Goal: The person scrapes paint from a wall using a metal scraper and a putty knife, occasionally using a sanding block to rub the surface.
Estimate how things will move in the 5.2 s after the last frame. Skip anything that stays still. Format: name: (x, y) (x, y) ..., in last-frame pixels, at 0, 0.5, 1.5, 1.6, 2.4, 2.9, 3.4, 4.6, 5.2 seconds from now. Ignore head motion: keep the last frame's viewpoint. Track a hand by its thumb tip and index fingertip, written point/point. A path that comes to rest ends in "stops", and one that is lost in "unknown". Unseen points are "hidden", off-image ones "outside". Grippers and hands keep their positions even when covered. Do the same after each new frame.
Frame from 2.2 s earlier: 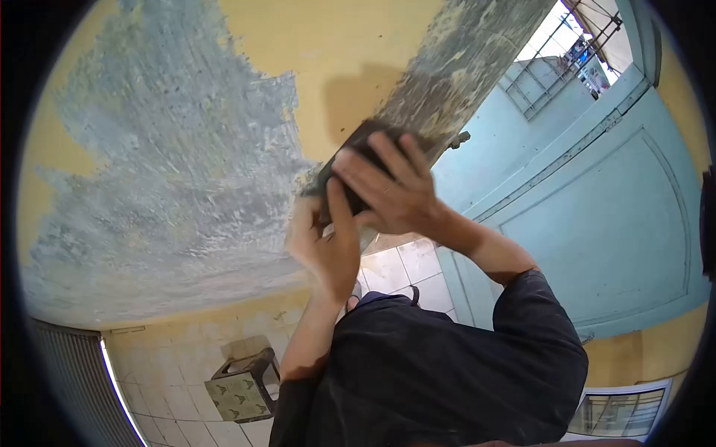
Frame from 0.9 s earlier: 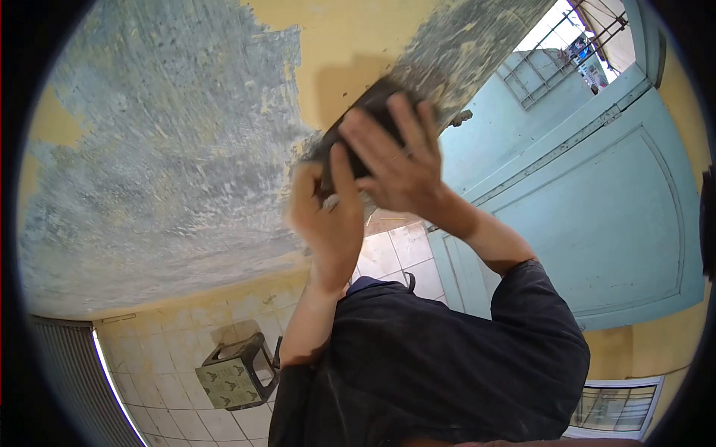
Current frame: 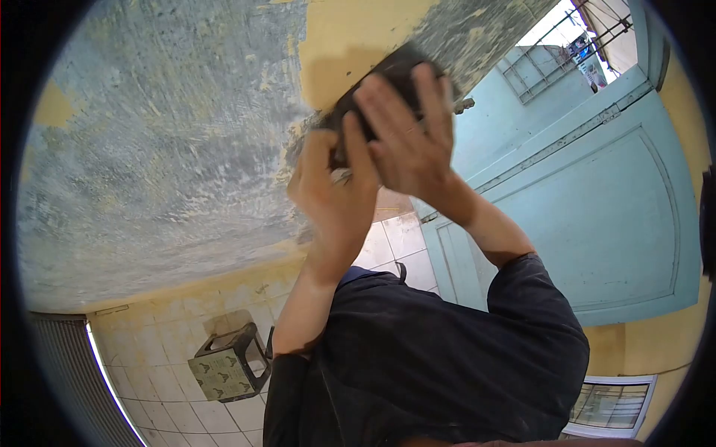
dark gray sandpaper sheet: (386, 98) (407, 88) (364, 242) (363, 245) (344, 255) (361, 270) (364, 230) (361, 115) (365, 112)
left hand: (349, 121)/(343, 150) (371, 107)/(362, 137) (391, 285)/(367, 247) (387, 287)/(365, 247) (306, 245)/(295, 244) (321, 253)/(317, 255) (335, 203)/(312, 195) (148, 228)/(133, 217) (142, 230)/(130, 216)
right hand: (367, 140)/(360, 95) (386, 125)/(385, 78) (360, 252)/(361, 210) (367, 245)/(354, 219) (354, 232)/(330, 224) (365, 248)/(338, 246) (370, 217)/(346, 212) (281, 128)/(350, 97) (307, 123)/(359, 93)

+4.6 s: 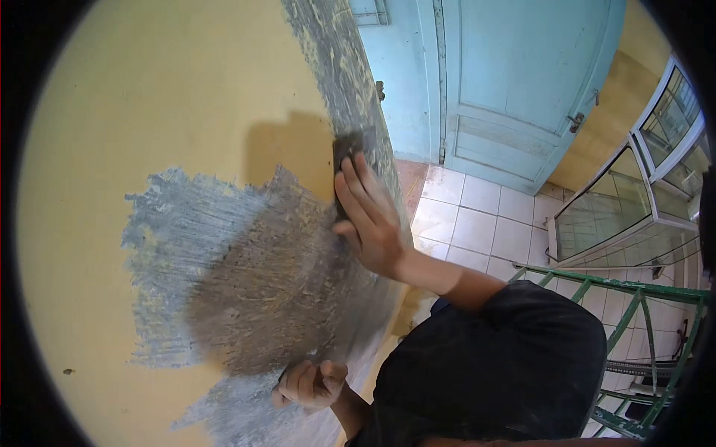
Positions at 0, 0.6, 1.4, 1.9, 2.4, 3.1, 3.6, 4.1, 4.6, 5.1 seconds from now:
dark gray sandpaper sheet: (354, 173) (352, 169) (354, 173) (356, 144) (354, 160) (357, 145) (355, 152) (353, 202) (352, 194) (355, 150)
right hand: (327, 228)/(339, 173) (335, 210)/(339, 166) (336, 216)/(341, 175) (336, 182)/(337, 135) (333, 190)/(344, 142) (341, 173)/(345, 127) (337, 189)/(346, 142) (342, 236)/(342, 194) (335, 231)/(336, 186) (342, 176)/(344, 129)

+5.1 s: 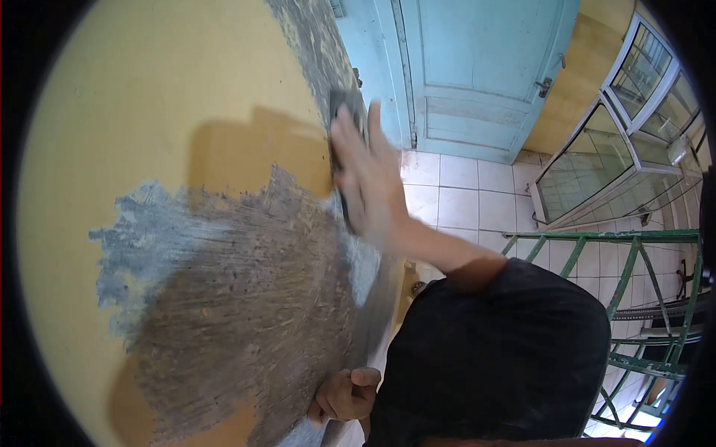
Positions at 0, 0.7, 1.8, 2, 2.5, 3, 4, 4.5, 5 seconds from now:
dark gray sandpaper sheet: (348, 140) (355, 198) (347, 157) (345, 162) (344, 127) (344, 153) (412, 180) (400, 189) (408, 174)
left hand: (351, 369)/(342, 377) (351, 372)/(349, 378) (352, 368)/(341, 375) (351, 373)/(342, 375) (353, 373)/(343, 377) (354, 371)/(340, 377) (345, 371)/(349, 379) (337, 365)/(337, 373) (339, 365)/(341, 373)
right hand: (338, 170)/(332, 119) (343, 247)/(338, 196) (333, 196)/(332, 143) (326, 212)/(329, 151) (333, 165)/(336, 107) (334, 192)/(333, 138) (461, 146)/(420, 153) (391, 194)/(383, 179) (417, 157)/(405, 166)

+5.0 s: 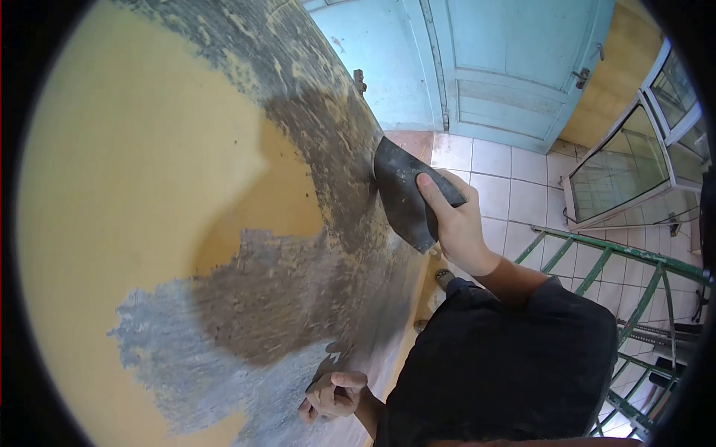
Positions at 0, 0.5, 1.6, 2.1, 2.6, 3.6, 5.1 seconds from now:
dark gray sandpaper sheet: (412, 194) (403, 285) (433, 330) (434, 263) (343, 213) (331, 244) (335, 182)
left hand: (330, 374)/(332, 380) (374, 371)/(365, 371) (410, 322)/(399, 306) (384, 331)/(364, 333) (384, 333)/(365, 336) (394, 345)/(367, 342) (399, 353)/(370, 346)
right hand: (422, 177)/(410, 183) (433, 267)/(422, 258) (461, 348)/(434, 327) (436, 259)/(416, 240) (312, 241)/(323, 196) (314, 272)/(319, 227) (314, 213)/(332, 153)

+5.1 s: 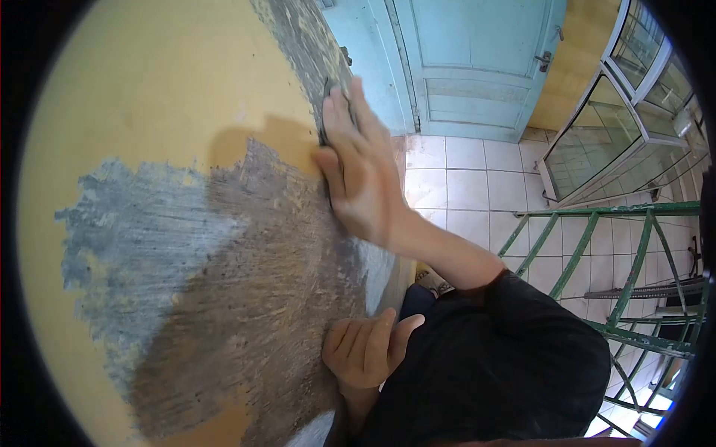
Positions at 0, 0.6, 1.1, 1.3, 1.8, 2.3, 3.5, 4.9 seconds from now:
dark gray sandpaper sheet: (336, 125) (330, 156) (334, 139) (334, 162) (334, 134) (330, 195) (337, 122) (330, 148)
left hand: (421, 315)/(388, 309) (419, 316)/(391, 311) (418, 311)/(391, 309) (420, 309)/(392, 305) (421, 313)/(390, 310) (424, 313)/(390, 309) (420, 307)/(389, 309) (407, 291)/(383, 302)
right hand: (313, 164)/(334, 94) (316, 188)/(326, 130) (312, 168)/(330, 108) (324, 189)/(329, 134) (310, 173)/(326, 114) (316, 216)/(322, 160) (311, 166)/(327, 102) (313, 179)/(325, 121)

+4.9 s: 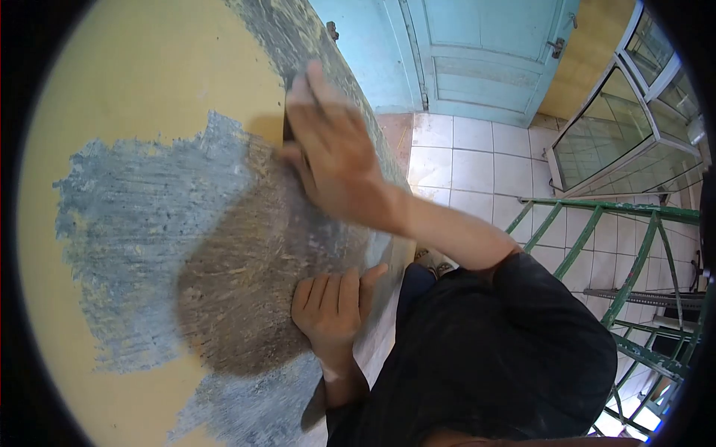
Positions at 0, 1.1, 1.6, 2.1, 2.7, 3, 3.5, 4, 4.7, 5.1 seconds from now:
dark gray sandpaper sheet: (298, 117) (297, 123) (338, 72) (354, 110) (380, 113) (367, 142) (332, 124) (321, 126) (322, 129) (318, 155)
left hand: (378, 264)/(353, 273) (377, 264)/(354, 279) (374, 269)/(353, 284) (375, 271)/(354, 287) (376, 270)/(352, 284) (378, 270)/(353, 283) (378, 277)/(356, 290) (378, 276)/(357, 291) (377, 271)/(356, 286) (376, 270)/(355, 284)
right hand: (282, 147)/(291, 92) (285, 143)/(292, 88) (333, 40)/(343, 74) (367, 66)/(343, 85) (386, 95)/(375, 85) (357, 130)/(361, 101) (316, 144)/(312, 124) (305, 152)/(303, 122) (302, 151)/(291, 129) (297, 151)/(292, 135)

